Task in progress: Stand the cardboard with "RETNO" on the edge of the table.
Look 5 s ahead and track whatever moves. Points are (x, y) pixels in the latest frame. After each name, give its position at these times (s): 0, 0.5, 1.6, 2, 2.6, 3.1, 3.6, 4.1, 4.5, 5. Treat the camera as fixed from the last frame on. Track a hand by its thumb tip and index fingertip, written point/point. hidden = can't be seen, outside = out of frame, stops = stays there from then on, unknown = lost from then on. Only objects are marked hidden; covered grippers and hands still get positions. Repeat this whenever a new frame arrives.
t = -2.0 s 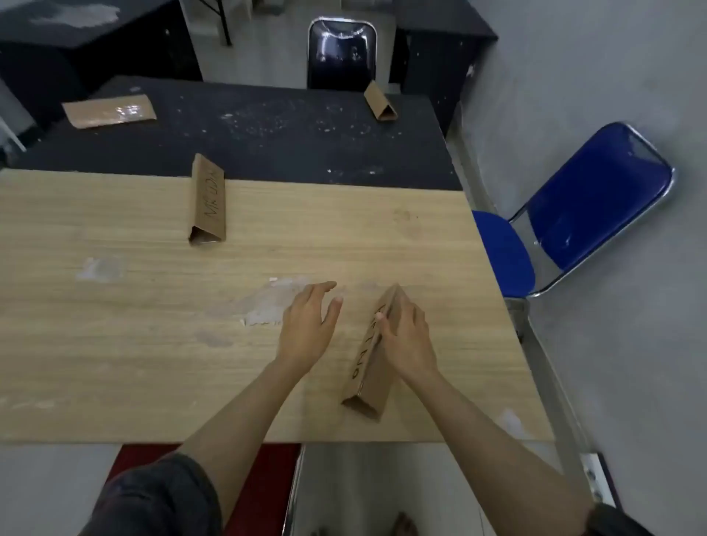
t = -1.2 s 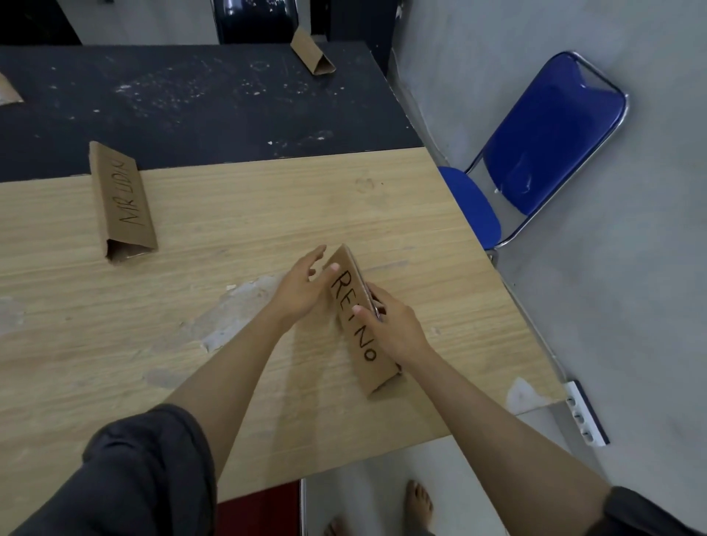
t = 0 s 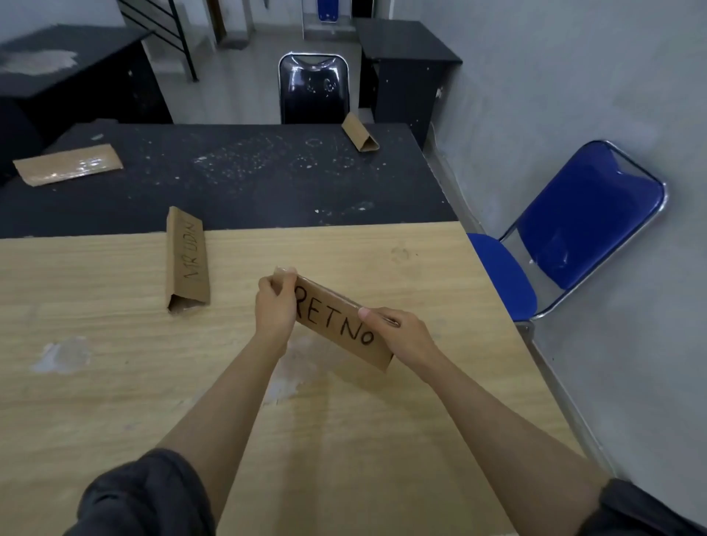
cardboard name tent RETNO: (334, 318) (368, 248) (377, 222) (375, 215) (353, 212) stops
left hand: (289, 266)/(281, 277) (342, 204)/(328, 208) (359, 234)/(347, 217) (341, 237)/(333, 221) (317, 239)/(307, 220) stops
right hand: (362, 309)/(356, 314) (390, 239)/(385, 240) (386, 228)/(397, 231) (365, 235)/(388, 210) (345, 234)/(359, 210) (345, 233)/(358, 209) (349, 212)/(352, 193) (349, 214)/(352, 192) (341, 237)/(357, 206) (342, 238)/(357, 206)

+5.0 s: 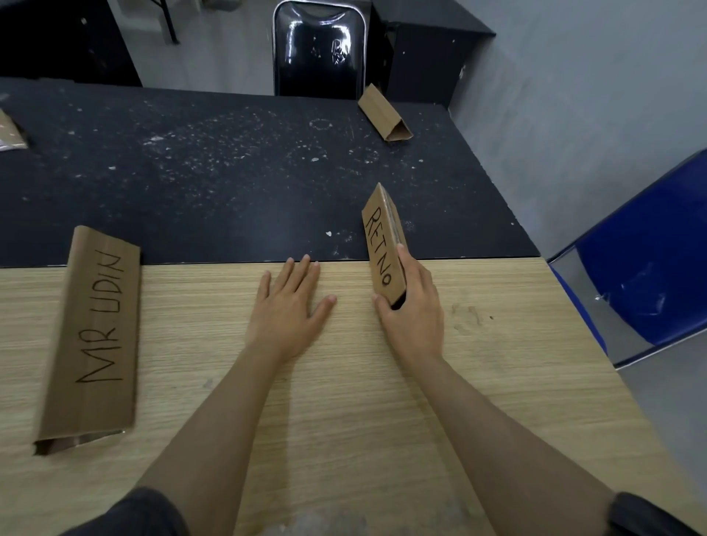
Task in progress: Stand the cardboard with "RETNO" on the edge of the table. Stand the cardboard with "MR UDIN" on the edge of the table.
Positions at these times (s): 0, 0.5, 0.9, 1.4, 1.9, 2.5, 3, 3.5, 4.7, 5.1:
cardboard name tent MR UDIN: (93, 337) (93, 337) (93, 337) (103, 323) (62, 369) (53, 535) (140, 527) (123, 525) (122, 479) (106, 520)
left hand: (333, 292)/(315, 255) (310, 315)/(304, 294) (189, 313)/(179, 302) (131, 349)/(58, 313) (63, 415)/(44, 366) outside outside outside outside outside
right hand: (375, 292)/(405, 241) (379, 292)/(414, 249) (286, 346)/(290, 305) (161, 328)/(163, 302) (103, 315)/(113, 315) (51, 477)/(67, 470) (105, 483)/(125, 446) outside/(140, 484) (230, 522)/(210, 446) outside/(205, 474)

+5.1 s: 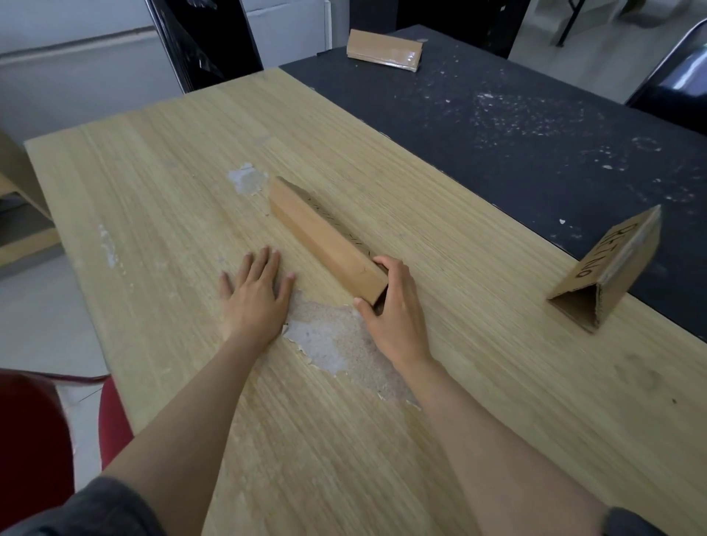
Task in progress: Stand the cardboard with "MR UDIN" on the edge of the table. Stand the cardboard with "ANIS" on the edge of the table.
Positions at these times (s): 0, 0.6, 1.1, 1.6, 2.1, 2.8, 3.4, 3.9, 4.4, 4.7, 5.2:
cardboard name tent MR UDIN: (328, 240) (344, 245) (353, 248) stops
left hand: (289, 271)/(272, 247) (290, 272)/(273, 247) (284, 276)/(273, 255) (156, 267)/(171, 249) outside outside outside outside (345, 20)/(355, 21) (371, 33)/(380, 42) (357, 36)/(383, 43)
right hand: (355, 299)/(375, 257) (369, 303)/(393, 264) (364, 301)/(377, 263) (220, 313)/(248, 286) outside outside outside outside/(223, 3) (342, 32)/(353, 44) (377, 36)/(390, 51) (377, 37)/(382, 47)

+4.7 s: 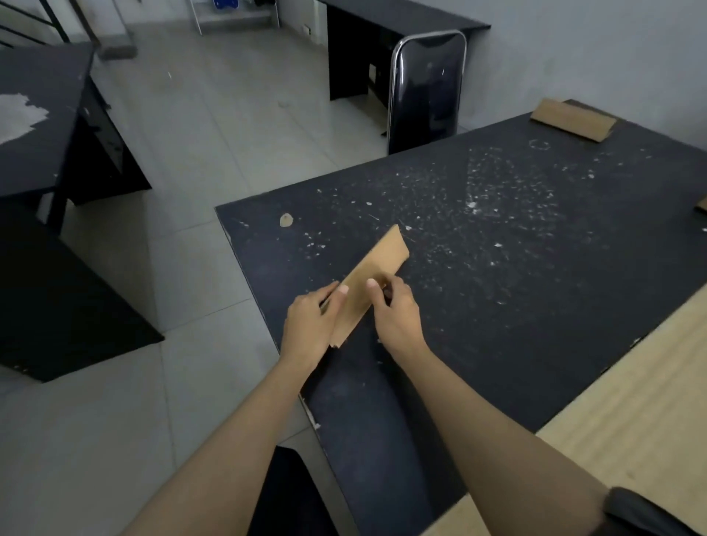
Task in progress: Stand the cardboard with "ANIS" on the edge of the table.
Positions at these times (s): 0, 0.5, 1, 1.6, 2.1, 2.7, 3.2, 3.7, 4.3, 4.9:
cardboard name tent ANIS: (365, 282) (391, 288) (539, 333) (610, 370) (592, 378) (602, 404) (589, 394) (584, 394) (584, 393) (583, 381)
left hand: (342, 285)/(339, 279) (412, 313)/(369, 274) (534, 368)/(530, 317) (596, 353)/(534, 297) (575, 357)/(516, 301) (508, 445)/(488, 368) (533, 451)/(503, 356) (533, 454)/(500, 356) (543, 383)/(503, 321) (539, 367)/(504, 311)
right hand: (371, 278)/(382, 271) (418, 280)/(402, 280) (605, 308)/(646, 310) (693, 374)/outside (701, 391)/(677, 430) (628, 463)/outside (640, 484)/(690, 449) (644, 492)/(686, 453) (649, 488)/(693, 450) (641, 470)/(705, 447)

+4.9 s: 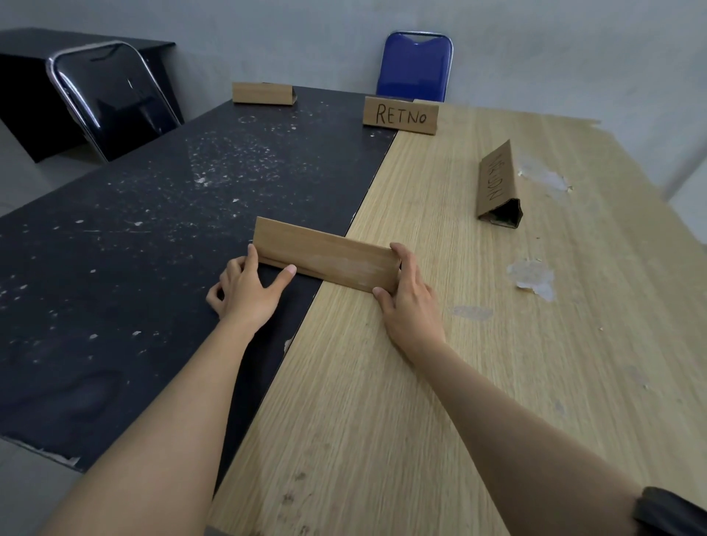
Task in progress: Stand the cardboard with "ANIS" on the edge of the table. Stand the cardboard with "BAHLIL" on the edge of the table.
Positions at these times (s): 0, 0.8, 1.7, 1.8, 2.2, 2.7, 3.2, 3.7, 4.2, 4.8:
cardboard name tent ANIS: (326, 255) (329, 252) (344, 260) stops
right hand: (377, 284)/(392, 243) (383, 281)/(397, 237) (81, 399)/(181, 317) unknown

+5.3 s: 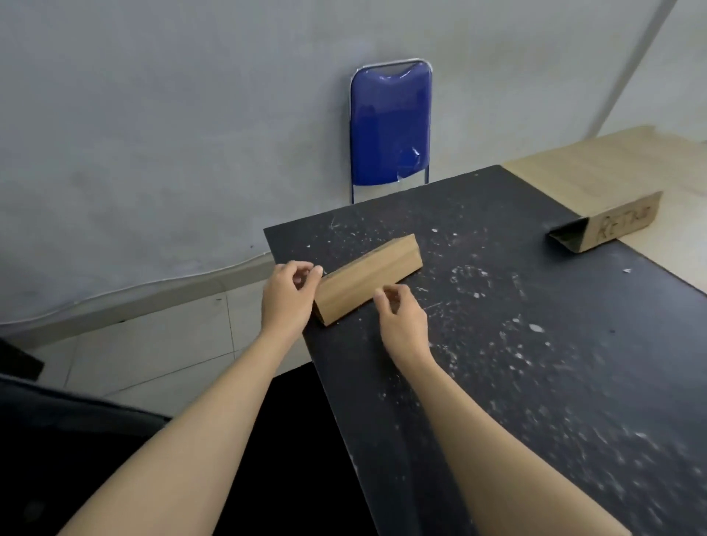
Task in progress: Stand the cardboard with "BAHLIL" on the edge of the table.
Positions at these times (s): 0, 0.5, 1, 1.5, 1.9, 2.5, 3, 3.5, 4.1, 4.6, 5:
cardboard name tent BAHLIL: (368, 279) (361, 272) (384, 278) (554, 366) (691, 470) (698, 484) (664, 479) (657, 510) (690, 484) (694, 469) (700, 461)
left hand: (319, 265)/(316, 269) (357, 262)/(343, 255) (396, 287)/(379, 259) (568, 356)/(560, 337) outside outside (619, 453)/(613, 384) (615, 492)/(595, 396) (631, 432)/(621, 361) (633, 444)/(619, 363) (638, 437)/(629, 354)
right hand: (377, 288)/(381, 285) (379, 256)/(379, 258) (414, 264)/(408, 265) (601, 346)/(625, 344) outside outside outside outside outside outside outside

